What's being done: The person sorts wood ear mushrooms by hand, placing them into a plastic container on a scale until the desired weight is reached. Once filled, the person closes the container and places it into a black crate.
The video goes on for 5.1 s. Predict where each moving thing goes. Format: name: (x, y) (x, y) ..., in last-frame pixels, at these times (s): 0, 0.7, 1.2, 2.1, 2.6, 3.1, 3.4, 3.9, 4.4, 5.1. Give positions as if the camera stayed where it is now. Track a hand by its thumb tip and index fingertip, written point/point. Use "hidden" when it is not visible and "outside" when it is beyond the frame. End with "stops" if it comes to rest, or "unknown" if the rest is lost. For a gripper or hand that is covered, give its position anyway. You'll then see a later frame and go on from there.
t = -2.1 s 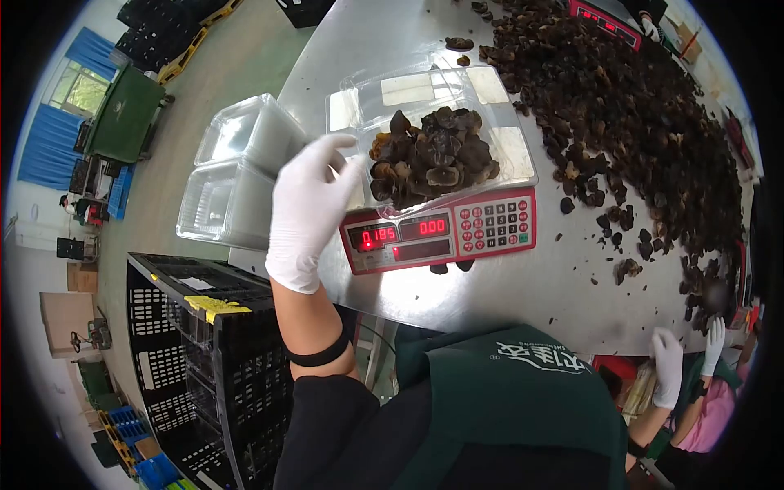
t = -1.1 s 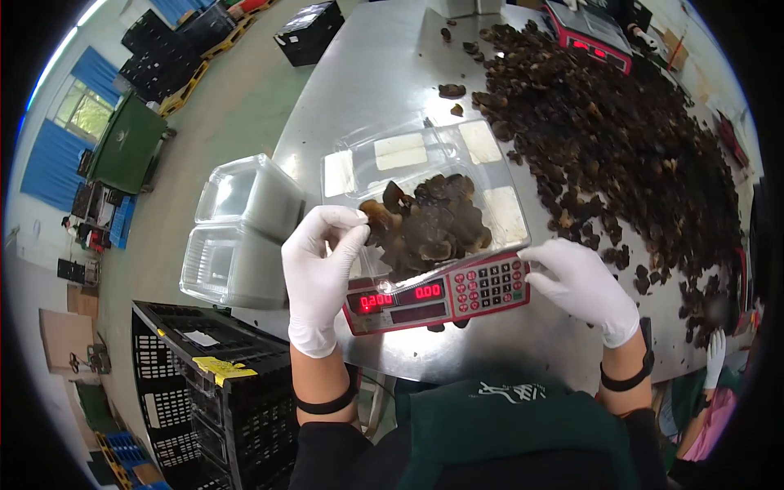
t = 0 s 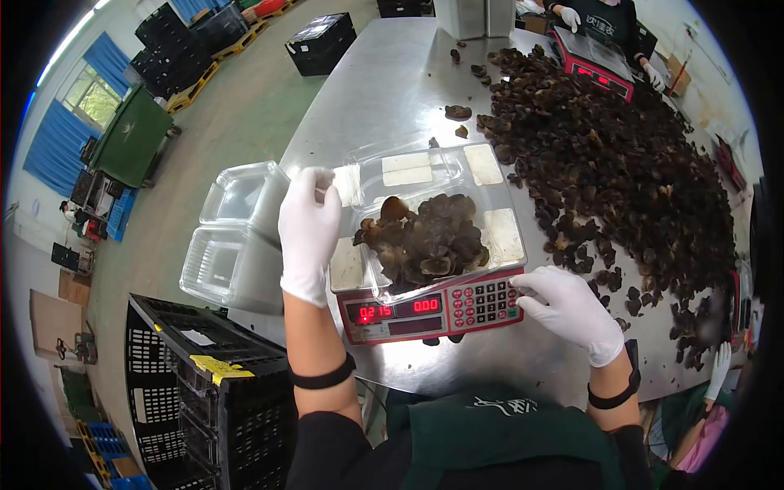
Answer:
clear clamshell container filled with mushrooms: (421, 235) (423, 232) (411, 239) (407, 237) (409, 239) (405, 238) (403, 240) (403, 242) (400, 246) (468, 279)
left hand: (329, 191)/(329, 181) (332, 247)/(339, 202) (361, 295)/(356, 260) (368, 271)/(349, 237) (364, 272)/(366, 248) (339, 278)/(339, 259) (331, 259)/(327, 236) (333, 257)/(317, 229) (363, 301)/(342, 258) (425, 351)/(401, 293)
right hand: (527, 300)/(521, 284) (498, 252)/(498, 217) (492, 245)/(479, 229) (458, 216)/(464, 180) (465, 204)/(472, 182) (476, 219)/(473, 196) (490, 248)/(470, 220) (476, 249)/(468, 218) (475, 258)/(463, 211) (533, 309)/(533, 253)

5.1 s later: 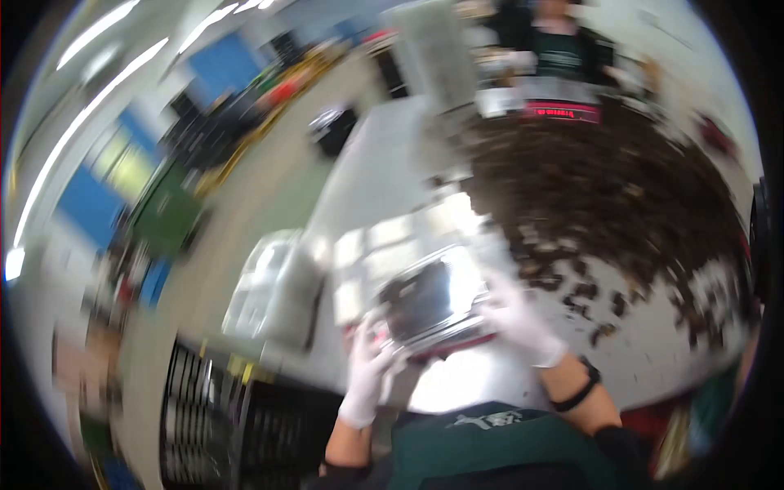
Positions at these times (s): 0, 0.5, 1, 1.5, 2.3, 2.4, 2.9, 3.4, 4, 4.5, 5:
clear clamshell container filled with mushrooms: (434, 300) (365, 412) (213, 426) hidden hidden hidden hidden hidden hidden hidden hidden
clear plastic clamshell container: hidden hidden hidden (255, 266) (253, 265) (271, 260) (403, 269) (404, 248) stops
small handful of wood ear mushrooms: hidden hidden hidden hidden hidden hidden hidden hidden (562, 262) (581, 252) (556, 326)
small handful of wood ear mushrooms: hidden hidden hidden hidden hidden hidden hidden hidden (608, 273) (649, 298) (599, 318)
left hand: (396, 347)/(379, 309) (314, 439)/(321, 393) (198, 436)/(209, 435) (255, 298)/(250, 294) (254, 265)/(244, 267) (275, 253)/(261, 259) (459, 290)/(461, 272) (556, 284)/(564, 274) (560, 250)/(564, 250) (584, 250)/(582, 249) (554, 320)/(563, 313)
right hand: (482, 312)/(477, 270) (404, 345)/(387, 312) (437, 328)/(420, 318) (516, 471)/(489, 477) (636, 330)/(646, 308) (616, 345)/(635, 319) (585, 287)/(592, 269) (610, 288)/(613, 280) (606, 269)/(603, 268) (649, 281)/(643, 286) (597, 307)/(595, 303)

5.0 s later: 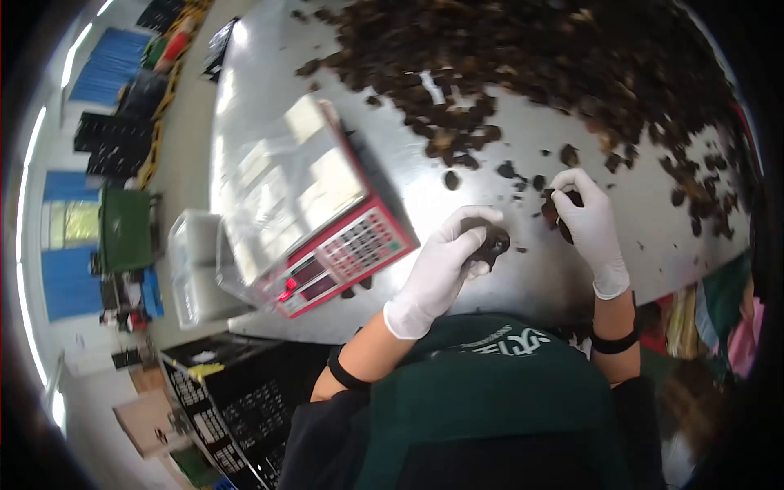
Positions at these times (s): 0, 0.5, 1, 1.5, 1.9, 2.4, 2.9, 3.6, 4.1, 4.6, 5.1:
small handful of wood ear mushrooms: (486, 243) (214, 258) hidden hidden hidden hidden hidden hidden hidden hidden hidden
left hand: (481, 235)/(496, 219) (217, 257)/(208, 243) (249, 233)/(234, 216) (275, 260)/(247, 238) (378, 327)/(376, 310) (383, 315)/(384, 302) (373, 315)/(376, 307) (374, 317)/(376, 304) (381, 320)/(377, 305) (372, 308)/(374, 299) (376, 291)/(378, 280)
right hand: (557, 195)/(552, 188) (213, 241)/(224, 246) (255, 210)/(264, 199) (355, 114)/(349, 97) (363, 65)/(351, 33) (386, 58)/(393, 43) (516, 137)/(505, 85) (450, 161)/(422, 119) (522, 189)/(505, 144) (336, 67)/(323, 49) (402, 9)/outside

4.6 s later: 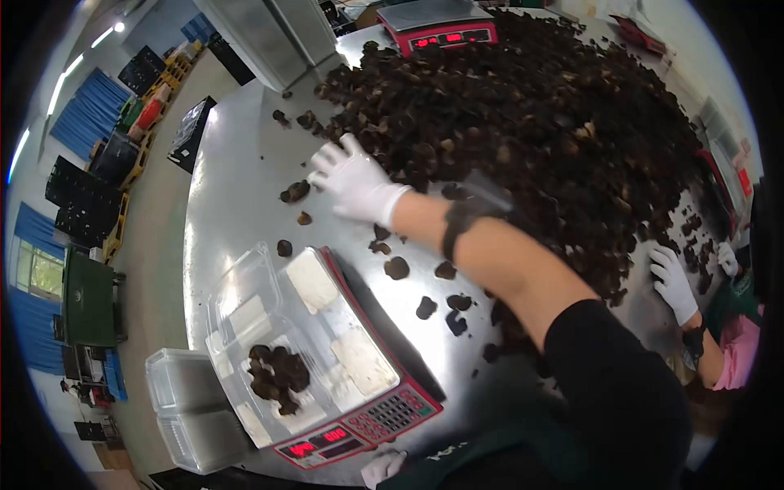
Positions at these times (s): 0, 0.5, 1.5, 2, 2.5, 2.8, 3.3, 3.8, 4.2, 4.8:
left hand: (397, 456)/(397, 447) (396, 438)/(398, 429) (435, 456)/(449, 449) (497, 409)/(507, 386) (500, 401)/(507, 390) (507, 401)/(516, 390) (488, 415)/(498, 399) (495, 413)/(504, 398) (508, 411)/(517, 400) (514, 416)/(528, 404)
right hand: (335, 202)/(319, 177) (397, 124)/(395, 104) (517, 363)/(502, 334) (606, 272)/(597, 226) (565, 312)/(569, 284) (543, 299)/(526, 299) (554, 284)/(554, 282) (640, 279)/(633, 273) (681, 334)/(676, 332) (661, 359)/(659, 355)

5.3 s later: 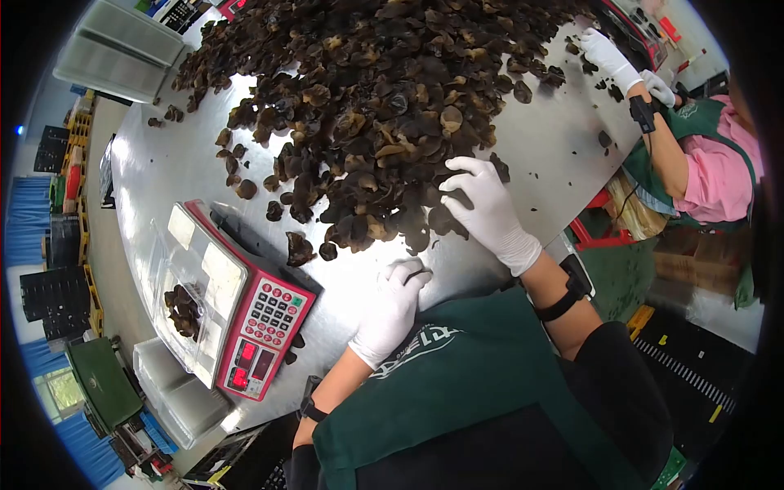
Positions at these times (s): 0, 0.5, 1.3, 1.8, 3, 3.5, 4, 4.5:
large handful of wood ear mushrooms: hidden hidden hidden hidden hidden hidden (384, 119) (349, 152)
left hand: (415, 291)/(430, 276) (375, 298)/(379, 286) (400, 265)/(408, 252) (400, 267)/(404, 255) (367, 308)/(362, 290) (363, 324)/(356, 306) (295, 368)/(288, 355) (214, 377)/(197, 363)
right hand: (451, 197)/(451, 188) (392, 219)/(370, 169) (407, 169)/(412, 154) (489, 182)/(496, 172) (378, 187)/(354, 144) (368, 171)/(376, 155) (369, 56)/(337, 64) (324, 99)/(286, 116)

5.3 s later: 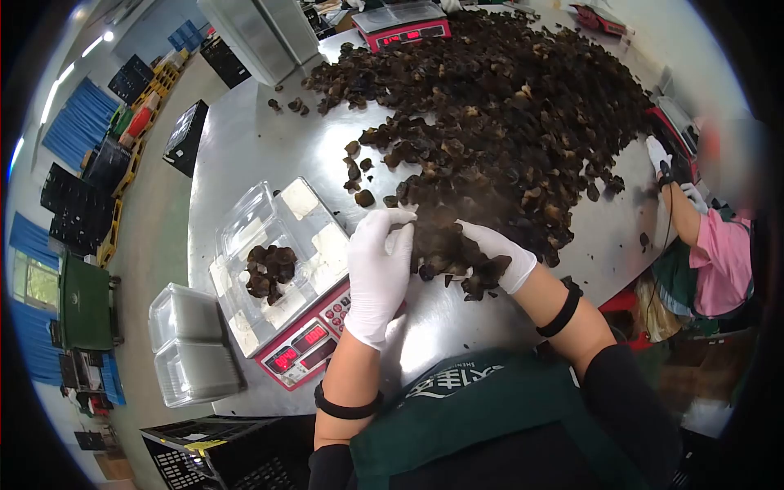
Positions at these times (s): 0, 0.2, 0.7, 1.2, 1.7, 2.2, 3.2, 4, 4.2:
large handful of wood ear mushrooms: (456, 251) (467, 252) (515, 241) (500, 246) (464, 253) (455, 257) (251, 280) (260, 267) (260, 267)
few dark wood ear mushroom pieces: hidden hidden hidden hidden hidden (423, 288) (314, 380) (249, 358) (208, 305)
left hand: (409, 231)/(409, 219) (411, 232)/(412, 223) (481, 284)/(481, 276) (474, 261)/(497, 238) (415, 278)/(419, 264) (416, 285)/(420, 273) (311, 369)/(310, 356) (269, 355)/(257, 348) (212, 296)/(204, 282)
right hand: (446, 216)/(420, 231) (460, 217)/(434, 230) (515, 195)/(487, 200) (496, 205)/(469, 210) (453, 207)/(429, 216) (442, 218)/(418, 229) (244, 287)/(230, 273) (436, 333)/(431, 317) (438, 323)/(433, 313)

